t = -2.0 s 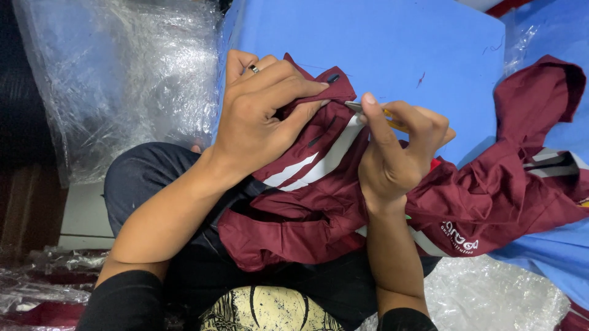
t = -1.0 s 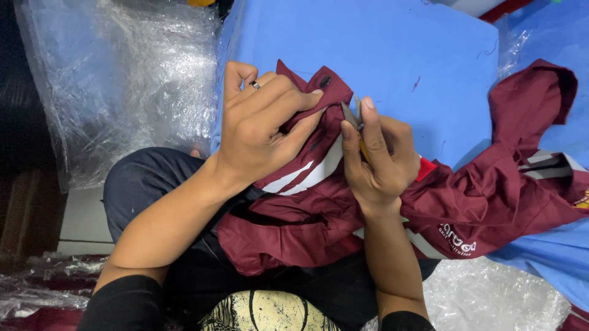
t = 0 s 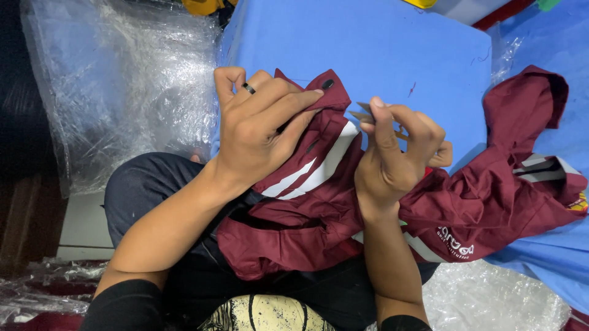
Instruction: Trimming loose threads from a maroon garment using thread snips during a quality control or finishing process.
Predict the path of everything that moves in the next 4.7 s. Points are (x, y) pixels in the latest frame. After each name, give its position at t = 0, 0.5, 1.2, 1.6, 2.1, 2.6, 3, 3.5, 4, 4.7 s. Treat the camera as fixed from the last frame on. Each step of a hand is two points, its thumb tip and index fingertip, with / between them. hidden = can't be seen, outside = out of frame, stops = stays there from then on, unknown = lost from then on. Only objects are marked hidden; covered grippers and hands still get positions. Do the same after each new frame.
yellow-handled thread snips: (383, 125) (376, 125) (376, 124) (367, 124) (373, 125) (371, 125) (374, 125) (374, 125) (372, 126) (376, 125)
right hand: (376, 110)/(375, 102) (380, 116)/(361, 105) (383, 117)/(364, 105) (376, 119)/(352, 108) (380, 117)/(358, 107) (376, 118)/(356, 109) (381, 116)/(360, 107) (377, 114)/(356, 107) (374, 116)/(353, 110) (383, 117)/(360, 108)

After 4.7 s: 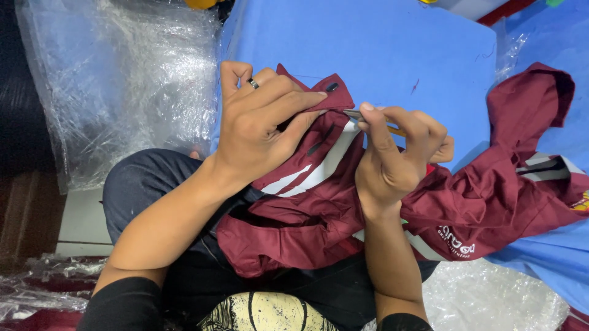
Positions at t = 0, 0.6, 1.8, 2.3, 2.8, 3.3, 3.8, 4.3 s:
right hand: (386, 115)/(363, 105) (374, 124)/(352, 109) (379, 110)/(367, 106) (388, 113)/(364, 106) (381, 112)/(368, 104) stops

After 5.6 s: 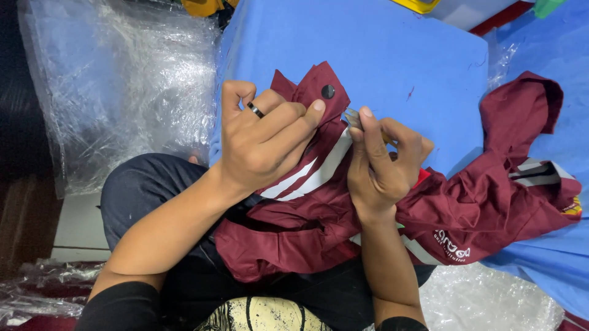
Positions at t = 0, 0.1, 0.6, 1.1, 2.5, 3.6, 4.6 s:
yellow-handled thread snips: (368, 131) (365, 133) (360, 134) (360, 134) (359, 134) (363, 134) (387, 138)
left hand: (314, 105)/(320, 108) (314, 106)/(320, 109) (315, 106)/(319, 109) (318, 105)/(319, 110) (315, 104)/(319, 111) (316, 104)/(318, 112) (312, 101)/(308, 120)
right hand: (360, 123)/(367, 113) (360, 125)/(367, 114) (354, 127)/(362, 117) (355, 127)/(361, 117) (353, 126)/(360, 117) (355, 128)/(368, 117) (381, 127)/(406, 102)

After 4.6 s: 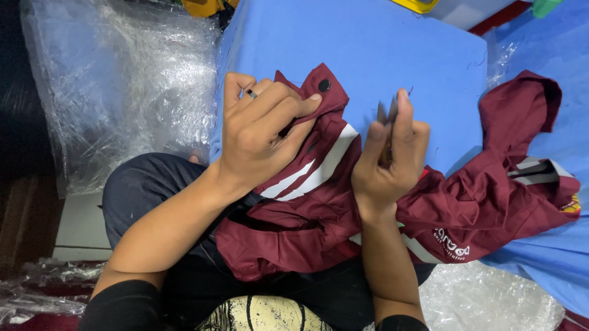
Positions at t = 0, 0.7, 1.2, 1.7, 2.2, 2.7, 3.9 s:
maroon garment with white stripes: (338, 201) (344, 200) (354, 198) (352, 198) (350, 196) (352, 199) (362, 202)
yellow-handled thread snips: (387, 136) (389, 149) (397, 147) (397, 144) (397, 142) (421, 142) (438, 139)
left hand: (312, 99)/(308, 118) (330, 119)/(334, 118) (343, 125)/(289, 27) (334, 122)/(319, 36) (316, 98)/(318, 115) (327, 131)/(329, 140) (333, 135)/(357, 113)
right hand: (381, 124)/(405, 100) (373, 118)/(363, 129) (366, 121)/(366, 125) (364, 118)/(380, 138) (372, 114)/(382, 108) (397, 114)/(390, 106) (438, 113)/(402, 93)

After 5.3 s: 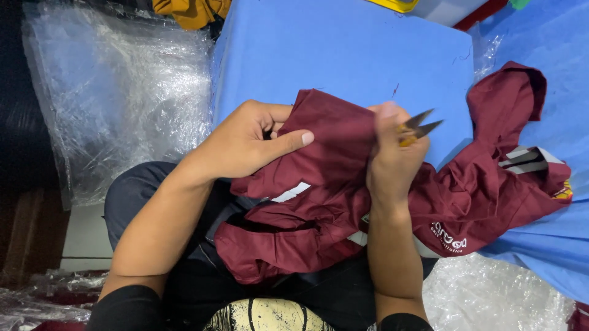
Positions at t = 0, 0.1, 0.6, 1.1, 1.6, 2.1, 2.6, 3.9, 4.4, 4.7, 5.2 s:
maroon garment with white stripes: (344, 193) (344, 193) (339, 192) (339, 199) (338, 199) (338, 199) (338, 200) (333, 206) (325, 211) (329, 206) (340, 188)
yellow-handled thread snips: (411, 131) (426, 130) (413, 134) (367, 153) (366, 152) (361, 151) (356, 152) (345, 156) (345, 175) (361, 162) (395, 124)
left hand: (313, 138)/(321, 140) (313, 133)/(320, 135) (296, 102)/(298, 80) (330, 146)/(334, 101) (330, 141)/(327, 107) (321, 149)/(323, 115) (313, 133)/(311, 126) (320, 136)/(304, 143) (315, 133)/(307, 150) (290, 102)/(293, 138) (234, 53)/(257, 80)
right hand: (384, 102)/(375, 117) (419, 100)/(385, 107) (391, 104)/(378, 107) (340, 132)/(363, 152) (332, 138)/(341, 143) (330, 135)/(331, 138) (328, 135)/(326, 149) (331, 139)/(345, 165) (325, 156)/(332, 178) (336, 144)/(323, 144) (382, 105)/(398, 84)

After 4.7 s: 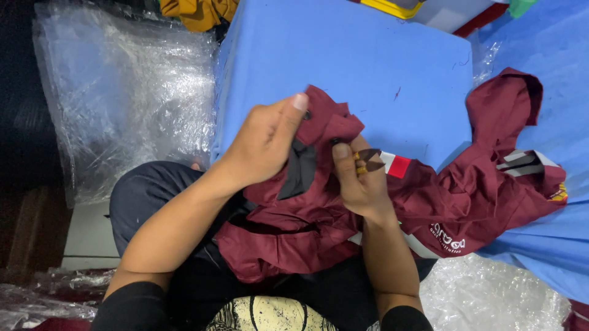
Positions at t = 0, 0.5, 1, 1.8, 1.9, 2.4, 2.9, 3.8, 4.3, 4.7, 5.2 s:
maroon garment with white stripes: (333, 204) (344, 187) (336, 190) (337, 190) (338, 191) (339, 198) (342, 198) (339, 203) (341, 200) stops
yellow-handled thread snips: (364, 162) (398, 125) (379, 132) (411, 107) (420, 109) (384, 154) (444, 140) (368, 163) (390, 153) (378, 112) (372, 112)
left hand: (297, 102)/(299, 138) (246, 55)/(267, 81) (291, 87)/(310, 80) (311, 121)/(308, 114) (315, 124)/(315, 108) (319, 140)/(335, 124) (313, 147)/(338, 121) (323, 135)/(339, 144) (319, 119)/(320, 124) (315, 113)/(314, 97) (321, 113)/(321, 101)
right hand: (340, 144)/(327, 144) (386, 107)/(401, 88) (371, 131)/(382, 97) (414, 108)/(406, 96) (419, 110)/(410, 98) (336, 133)/(370, 109) (448, 107)/(446, 90) (336, 128)/(342, 129) (376, 120)/(381, 117) (375, 114)/(370, 93) (369, 113)/(374, 88)

